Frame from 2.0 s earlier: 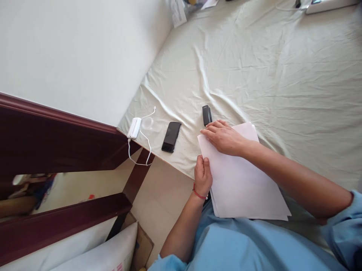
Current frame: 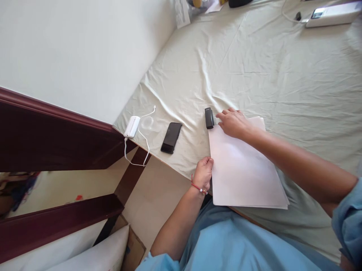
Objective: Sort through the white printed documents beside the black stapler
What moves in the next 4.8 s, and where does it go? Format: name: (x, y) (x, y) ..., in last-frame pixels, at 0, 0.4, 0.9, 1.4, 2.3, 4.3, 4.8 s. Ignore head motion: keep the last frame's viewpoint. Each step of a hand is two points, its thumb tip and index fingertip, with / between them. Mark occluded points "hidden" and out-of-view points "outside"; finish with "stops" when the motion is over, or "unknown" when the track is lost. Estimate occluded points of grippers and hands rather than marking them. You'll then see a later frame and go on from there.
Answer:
stack of white printed documents: (244, 164) (243, 163) (238, 180) (234, 179) (230, 158) (228, 150) (225, 152)
left hand: (218, 157)/(215, 163) (218, 157)/(215, 163) (211, 174)/(211, 181) (204, 182)/(205, 186) (204, 173)/(202, 185) unknown
right hand: (220, 122)/(216, 119) (218, 129)/(206, 127) (249, 132)/(249, 118) (249, 146)/(244, 146) (262, 135)/(261, 136) (271, 189)/(270, 191) (252, 147)/(248, 146)

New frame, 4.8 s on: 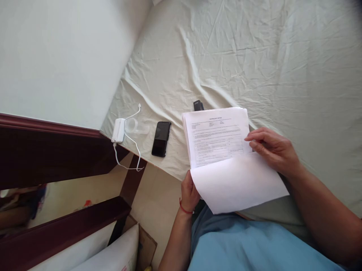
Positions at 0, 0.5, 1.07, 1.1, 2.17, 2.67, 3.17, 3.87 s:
left hand: (200, 177)/(201, 177) (199, 179)/(189, 162) (200, 185)/(196, 176) (200, 184)/(196, 176) (200, 178)/(182, 159) (203, 179)/(184, 159) unknown
right hand: (250, 146)/(246, 144) (253, 186)/(242, 186) (252, 137)/(251, 126) (252, 137)/(251, 126) (251, 144)/(254, 147) (277, 188)/(271, 188) (253, 141)/(252, 148) (248, 139)/(248, 133)

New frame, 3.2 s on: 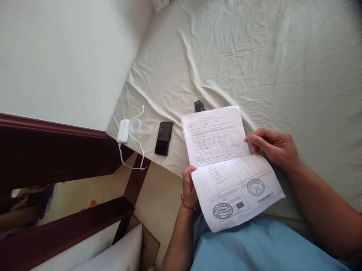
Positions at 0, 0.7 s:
right hand: (252, 137)/(250, 144) (247, 136)/(247, 130)

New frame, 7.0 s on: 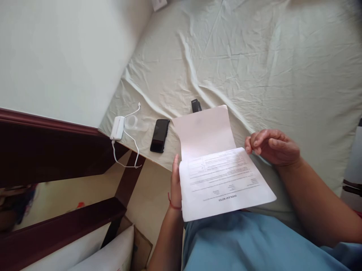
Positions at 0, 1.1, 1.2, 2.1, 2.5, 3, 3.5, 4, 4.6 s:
stack of white printed documents: (210, 154) (230, 157) (231, 151) (213, 147) (213, 159) (217, 154) (228, 162) (236, 170) (233, 171)
left hand: (189, 166)/(194, 161) (201, 177)/(202, 170) (206, 173)/(208, 169) (190, 153)/(191, 145) (181, 155)/(187, 149) (204, 164)/(202, 154) (204, 146)/(210, 138) (205, 146)/(215, 142) (203, 142)/(208, 141)
right hand: (272, 142)/(259, 146) (246, 136)/(241, 137) (246, 133)/(246, 138) (233, 145)/(227, 140) (238, 158)/(229, 155) (245, 143)/(238, 137) (253, 122)/(257, 101) (214, 122)/(220, 128) (203, 127)/(206, 133)

